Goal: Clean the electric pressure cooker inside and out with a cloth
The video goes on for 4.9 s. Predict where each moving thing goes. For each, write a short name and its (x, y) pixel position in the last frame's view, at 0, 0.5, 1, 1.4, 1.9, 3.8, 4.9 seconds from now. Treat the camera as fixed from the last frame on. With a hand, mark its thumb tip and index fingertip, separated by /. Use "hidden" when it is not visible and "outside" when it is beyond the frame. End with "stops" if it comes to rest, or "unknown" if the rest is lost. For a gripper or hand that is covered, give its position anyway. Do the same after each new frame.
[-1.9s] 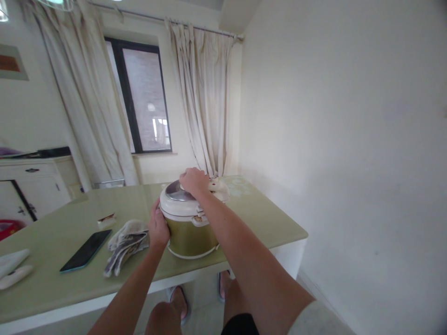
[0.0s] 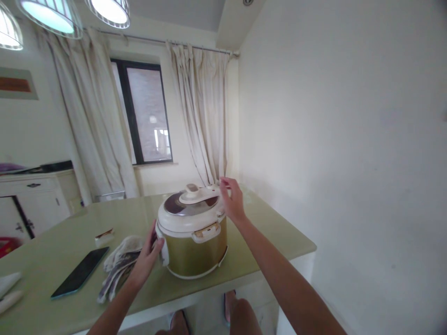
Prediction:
gold and white electric pressure cooker: (193, 232) (200, 229) (229, 198) (232, 193) stops
beige cloth with dark pattern: (122, 265) (122, 265) (122, 265) (122, 265) (132, 254) (148, 226) (148, 226)
left hand: (164, 238)/(158, 222) (183, 256)/(168, 231) (224, 215)/(206, 203) (220, 222)/(215, 208) (138, 259)/(135, 244) (168, 235)/(166, 229) (165, 233)/(163, 231)
right hand: (223, 187)/(218, 184) (230, 238)/(230, 226) (245, 212)/(246, 205) (242, 215)/(248, 206) (242, 217)/(248, 208) unknown

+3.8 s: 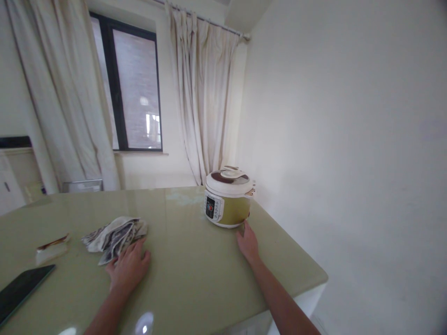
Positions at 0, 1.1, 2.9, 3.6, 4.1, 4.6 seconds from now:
gold and white electric pressure cooker: (229, 198) (229, 198) (227, 205) (211, 238) stops
beige cloth with dark pattern: (117, 236) (117, 236) (117, 236) (115, 236) (127, 229) (149, 228)
left hand: (144, 250)/(143, 240) (140, 247)/(138, 243) (212, 222)/(197, 207) (146, 236)/(140, 229) (117, 230)/(113, 236) unknown

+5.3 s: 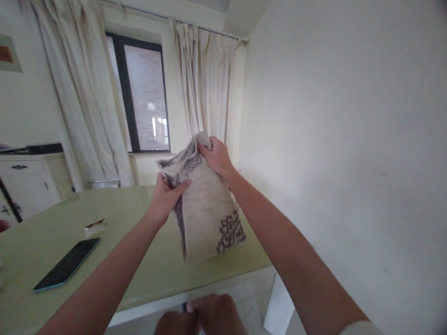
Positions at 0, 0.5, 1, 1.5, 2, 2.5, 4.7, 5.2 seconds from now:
beige cloth with dark pattern: (204, 203) (190, 212) (186, 202) (197, 205) (227, 210) (205, 203) (192, 213) (213, 209)
left hand: (190, 181)/(176, 169) (203, 184)/(205, 181) (205, 174)/(206, 178) (216, 208)/(219, 192) (249, 194)/(249, 191) (215, 204)/(219, 190) (197, 218)/(196, 199) (233, 205)/(238, 200)
right hand: (199, 148)/(205, 148) (211, 166)/(210, 175) (219, 160)/(217, 172) (223, 160)/(221, 174) (217, 161)/(221, 172) (217, 161)/(217, 175) (218, 167)/(218, 176) unknown

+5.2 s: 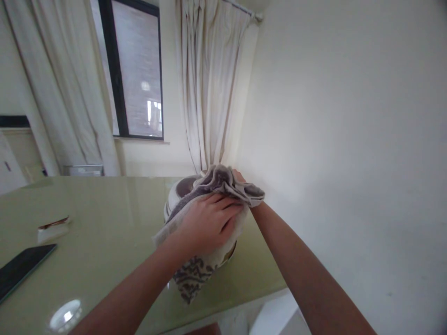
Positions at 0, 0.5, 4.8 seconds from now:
beige cloth with dark pattern: (208, 226) (187, 228) (204, 218)
left hand: (235, 222)/(241, 214) (195, 211)/(201, 194) (211, 222)/(221, 205)

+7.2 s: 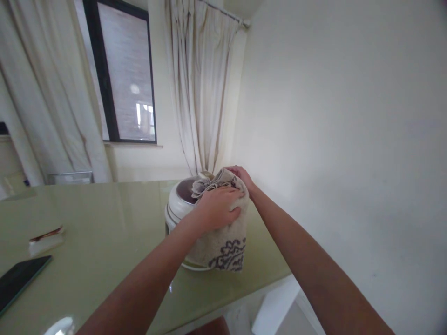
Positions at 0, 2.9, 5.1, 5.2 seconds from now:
gold and white electric pressure cooker: (198, 221) (209, 221) stops
beige cloth with dark pattern: (222, 228) (186, 226) (167, 246) (189, 227)
left hand: (239, 209)/(245, 195) (179, 244)/(172, 230) (138, 256)/(153, 241) (164, 257)/(154, 233)
right hand: (230, 166)/(224, 170) (173, 235)/(172, 225) (162, 253)/(159, 234) (158, 231)/(150, 215)

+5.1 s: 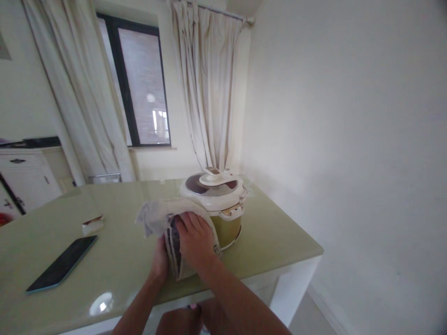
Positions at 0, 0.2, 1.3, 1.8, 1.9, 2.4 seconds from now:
gold and white electric pressure cooker: (213, 212) (213, 210) (195, 218) (200, 228) (200, 231) (199, 227)
beige cloth with dark pattern: (180, 230) (197, 213) (155, 198) (170, 232) (173, 238) (176, 212)
left hand: (158, 237)/(170, 227) (178, 238)/(170, 218) (160, 182)/(167, 180) unknown
right hand: (177, 235)/(174, 220) (172, 215)/(166, 203) (188, 176)/(183, 175) (193, 185)/(187, 180) (192, 187)/(188, 183) (187, 171)/(189, 176)

